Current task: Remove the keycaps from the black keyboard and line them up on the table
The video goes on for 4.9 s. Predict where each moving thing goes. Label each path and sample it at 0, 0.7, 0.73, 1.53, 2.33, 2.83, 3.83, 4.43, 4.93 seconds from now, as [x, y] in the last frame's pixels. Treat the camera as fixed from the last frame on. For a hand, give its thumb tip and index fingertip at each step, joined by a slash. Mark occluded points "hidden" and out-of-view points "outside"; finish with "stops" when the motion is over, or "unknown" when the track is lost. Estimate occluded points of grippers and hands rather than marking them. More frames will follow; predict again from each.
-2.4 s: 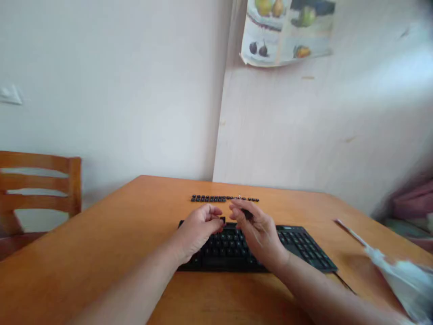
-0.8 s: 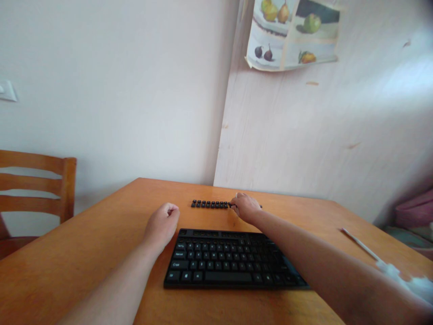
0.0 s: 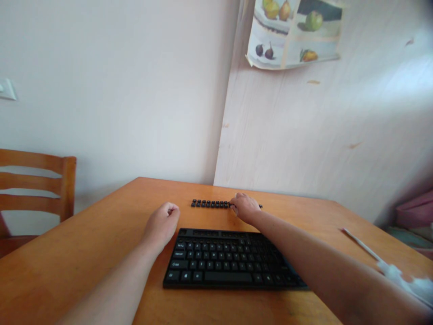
wire keycap puller with black handle: [235, 208] [236, 208] [235, 208] [258, 215] [250, 230] [262, 223] [248, 240] [255, 204] [243, 205]
black keycap: hidden hidden hidden hidden hidden [246, 235] [231, 232] [244, 204] [237, 205]
left hand: [179, 210]/[179, 213] [178, 210]/[179, 213] [178, 210]/[179, 213] [178, 210]/[179, 211] [217, 224]/[219, 225] [227, 245]/[227, 241] [231, 233]/[229, 222] [190, 204]/[188, 205] [183, 208]/[182, 210]
right hand: [232, 206]/[233, 207] [233, 206]/[232, 208] [233, 206]/[232, 208] [243, 217]/[251, 224] [239, 228]/[245, 237] [249, 219]/[254, 231] [236, 241]/[230, 230] [247, 207]/[246, 205] [240, 207]/[239, 206]

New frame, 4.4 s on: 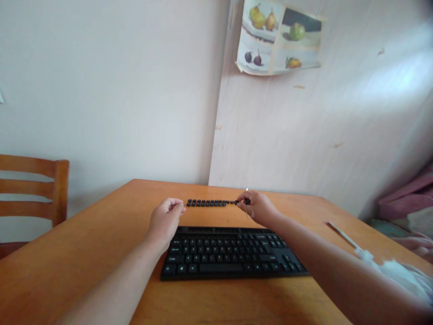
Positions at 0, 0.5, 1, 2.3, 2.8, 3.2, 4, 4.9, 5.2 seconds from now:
wire keycap puller with black handle: [247, 201] [237, 203] [235, 204] [252, 196] [252, 221] [248, 224] [252, 225] [250, 229] [251, 237]
left hand: [185, 203]/[184, 204] [178, 208]/[178, 210] [178, 208]/[178, 210] [178, 208]/[178, 212] [178, 209]/[179, 212] [179, 209]/[179, 211] [218, 233]/[219, 234] [231, 235]/[232, 231] [229, 234]/[229, 229]
right hand: [240, 205]/[239, 203] [234, 206]/[232, 204] [232, 206]/[230, 205] [241, 197]/[240, 202] [240, 223]/[246, 229] [238, 225]/[243, 232] [244, 224]/[248, 235] [237, 229]/[237, 239] [238, 232]/[232, 224]

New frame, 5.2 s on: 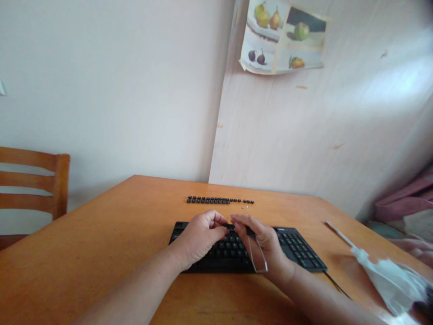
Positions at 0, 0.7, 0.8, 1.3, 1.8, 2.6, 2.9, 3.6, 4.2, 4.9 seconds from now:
wire keycap puller with black handle: [250, 233] [255, 205] [253, 199] [260, 192] [255, 211] [253, 217] stops
black keycap: [229, 227] [242, 203] [242, 203] [243, 206] [243, 206] [243, 206] [244, 207] [245, 208] [237, 204] [232, 202]
left hand: [229, 230]/[228, 225] [194, 202]/[194, 204] [185, 200]/[184, 203] [178, 203]/[178, 206] [180, 204]/[179, 207] stops
right hand: [238, 228]/[232, 220] [246, 206]/[243, 202] [246, 202]/[244, 201] [253, 188]/[252, 186] [250, 216]/[254, 215] [244, 208]/[244, 208] [246, 207]/[244, 207] [250, 205]/[248, 207] [240, 206]/[237, 205] [236, 202]/[234, 204]

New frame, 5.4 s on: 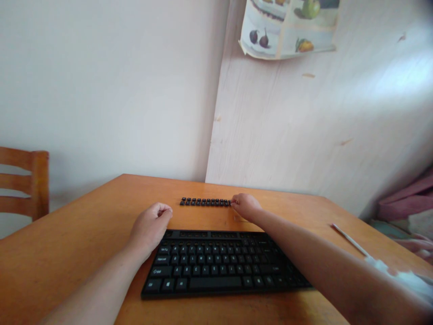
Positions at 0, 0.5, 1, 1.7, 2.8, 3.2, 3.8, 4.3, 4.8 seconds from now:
wire keycap puller with black handle: [254, 221] [254, 221] [256, 221] [261, 204] [248, 207] [252, 211] [250, 214] [244, 221] [246, 218]
left hand: [171, 211]/[171, 213] [171, 211]/[171, 213] [172, 210]/[171, 213] [170, 208]/[168, 210] [253, 219]/[252, 222] [256, 221]/[254, 222] [231, 218]/[227, 229] [233, 230]/[232, 232] [237, 237]/[234, 236]
right hand: [234, 204]/[232, 205] [237, 201]/[235, 202] [253, 222]/[252, 220] [266, 195]/[263, 199] [257, 201]/[255, 205] [253, 204]/[256, 214] [246, 219]/[253, 225] [243, 226]/[245, 228] [243, 225]/[246, 231]

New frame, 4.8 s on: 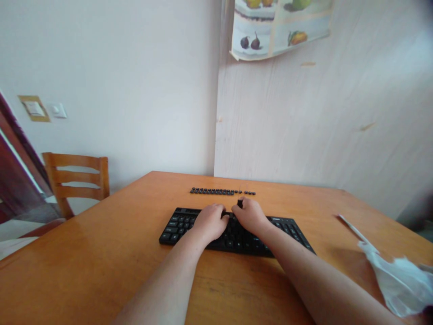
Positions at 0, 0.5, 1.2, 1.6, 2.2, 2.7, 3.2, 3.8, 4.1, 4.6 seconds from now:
wire keycap puller with black handle: [240, 203] [244, 203] [244, 197] [239, 205] [242, 202] [253, 191] [245, 192] [242, 194] stops
black keycap: hidden [235, 220] [229, 204] [226, 203] [230, 200] [244, 191] [238, 193] stops
left hand: [229, 216]/[228, 216] [229, 218]/[227, 215] [230, 209]/[231, 204] [229, 206]/[227, 200] [223, 205]/[224, 201] [238, 220]/[230, 220] stops
right hand: [236, 208]/[238, 212] [239, 205]/[241, 211] [234, 195]/[235, 200] [231, 205]/[227, 204] [235, 203]/[234, 200] [247, 194]/[247, 193] [241, 195]/[240, 194] stops

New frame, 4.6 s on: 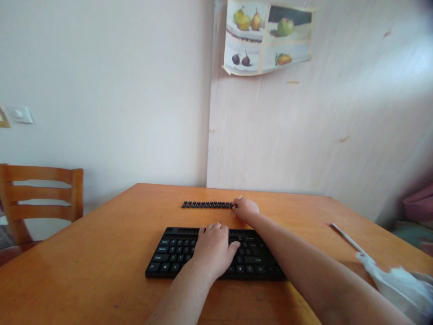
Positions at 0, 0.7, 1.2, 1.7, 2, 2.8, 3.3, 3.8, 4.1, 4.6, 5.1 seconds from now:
wire keycap puller with black handle: [236, 206] [245, 195] [249, 214] [245, 222] [245, 224] [256, 218] [257, 216] [249, 230] [248, 229] [253, 208] [244, 205]
black keycap: hidden hidden hidden hidden hidden [239, 227] [234, 226] [235, 227] [234, 226] [243, 208] [238, 206]
left hand: [238, 242]/[229, 239] [231, 236]/[228, 239] [227, 238]/[228, 239] [226, 238]/[228, 239] [227, 239]/[228, 239] [236, 235]/[234, 225] [235, 229]/[234, 218] [236, 227]/[234, 217] [235, 227]/[233, 217] [227, 226]/[228, 223] [230, 236]/[230, 235]
right hand: [235, 207]/[233, 206] [238, 194]/[237, 199] [238, 218]/[243, 223] [238, 224]/[244, 231] [238, 227]/[241, 232] [244, 216]/[248, 222] [246, 213]/[242, 209] [240, 232]/[235, 227] [240, 230]/[236, 225] [247, 211]/[246, 208] [242, 207]/[241, 206]

